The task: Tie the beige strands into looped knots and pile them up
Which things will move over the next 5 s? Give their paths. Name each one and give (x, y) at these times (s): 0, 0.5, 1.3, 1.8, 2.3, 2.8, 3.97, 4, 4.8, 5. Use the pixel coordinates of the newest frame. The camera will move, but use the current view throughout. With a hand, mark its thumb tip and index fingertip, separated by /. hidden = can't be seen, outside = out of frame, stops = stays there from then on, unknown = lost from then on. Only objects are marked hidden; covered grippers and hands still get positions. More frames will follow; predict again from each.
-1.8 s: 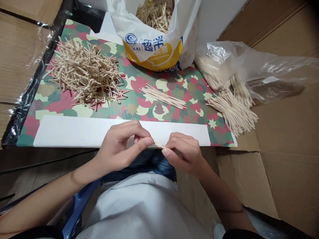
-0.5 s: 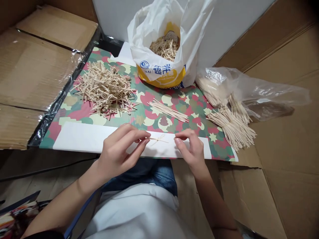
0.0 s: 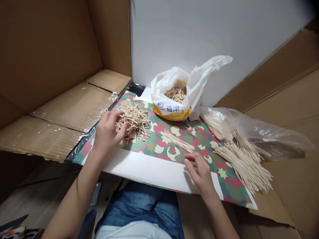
beige strand: hidden hidden hidden hidden hidden (180, 142) (173, 158) (172, 158) (166, 154) (164, 154)
left hand: (126, 125)/(126, 116) (144, 151)/(148, 150) (153, 152)/(157, 152) (152, 153)/(156, 152) (152, 152)/(155, 152) (155, 154)/(157, 153) (169, 163)/(169, 165) (169, 162)/(169, 164) (166, 152)/(167, 152) (165, 151)/(166, 151)
right hand: (188, 161)/(186, 162) (177, 136)/(179, 139) (176, 137)/(177, 140) (177, 136)/(178, 140) (181, 135)/(183, 139) (180, 137)/(182, 140) (175, 158)/(177, 161) (175, 157)/(177, 161) (167, 155)/(167, 157) (165, 154)/(162, 158)

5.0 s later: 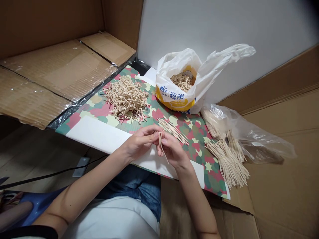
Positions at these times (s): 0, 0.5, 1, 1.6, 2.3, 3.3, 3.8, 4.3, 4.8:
beige strand: (160, 139) (159, 138) (158, 139) (159, 140) (162, 144) (161, 144) (162, 145) (164, 150) (163, 150)
left hand: (162, 136)/(162, 137) (161, 133)/(161, 135) (160, 136)/(161, 136) (157, 140)/(159, 139) (154, 138)/(155, 138) (161, 146)/(161, 150) (162, 148)/(162, 151) (163, 151)/(164, 152) (163, 151)/(163, 154)
right hand: (161, 140)/(157, 143) (159, 143)/(154, 145) (159, 142)/(155, 146) (157, 142)/(156, 147) (172, 152)/(170, 156) (163, 142)/(163, 148) (164, 144)/(164, 148) (164, 149)/(167, 153) (163, 152)/(163, 154)

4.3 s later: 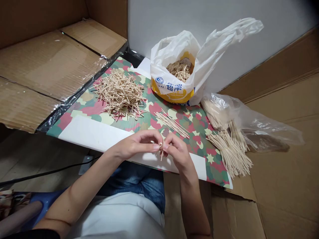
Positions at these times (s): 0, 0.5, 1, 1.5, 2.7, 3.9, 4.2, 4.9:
left hand: (161, 148)/(162, 149) (161, 148)/(161, 151) (159, 152)/(161, 155) (159, 147)/(159, 151) stops

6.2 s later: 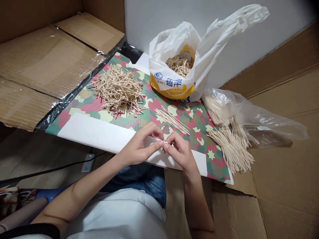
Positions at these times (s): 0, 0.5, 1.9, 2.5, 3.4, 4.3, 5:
beige strand: (164, 143) (164, 142) (162, 140) (161, 143) (162, 144) (162, 153) (157, 176)
left hand: (164, 143)/(163, 141) (163, 141)/(162, 144) (162, 139)/(160, 144) (163, 142)/(158, 147) (161, 141)/(160, 143) (162, 155)/(157, 154) (149, 176)/(140, 184)
right hand: (164, 145)/(167, 148) (164, 142)/(167, 145) (165, 142)/(164, 145) (163, 145)/(161, 146) (163, 146)/(164, 152) (165, 153)/(167, 159) (165, 179)/(169, 191)

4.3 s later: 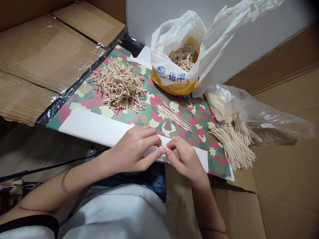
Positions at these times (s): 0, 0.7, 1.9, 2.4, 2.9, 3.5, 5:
beige strand: (164, 149) (159, 172) (161, 168) (163, 163) hidden hidden hidden
left hand: (164, 151)/(159, 150) (151, 171)/(142, 179) (150, 166)/(153, 166) (150, 161)/(155, 153) (125, 141)/(129, 130) (130, 149)/(132, 154) (136, 141)/(140, 141)
right hand: (167, 149)/(169, 155) (167, 174)/(171, 187) (173, 177)/(170, 186) (167, 167)/(167, 171) (312, 93)/(264, 75) (188, 117)/(188, 119) (179, 129)/(182, 131)

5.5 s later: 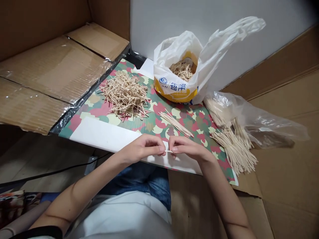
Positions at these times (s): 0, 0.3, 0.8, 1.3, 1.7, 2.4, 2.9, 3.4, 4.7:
beige strand: (168, 151) (170, 147) (166, 147) (166, 149) (165, 150) (163, 150) (166, 150) (160, 148) (168, 152)
left hand: (167, 150)/(163, 156) (168, 147)/(166, 153) (166, 148)/(170, 150) (165, 147)/(167, 147) (165, 146)/(167, 148) (164, 146)/(166, 147) (166, 150)/(168, 150) (159, 142)/(159, 142) (167, 154)/(167, 159)
right hand: (172, 151)/(174, 154) (173, 149)/(174, 152) (166, 151)/(165, 156) (169, 147)/(165, 151) (165, 152)/(160, 155) (164, 153)/(158, 156) (164, 151)/(162, 157) (164, 155)/(161, 160) (173, 151)/(172, 155)

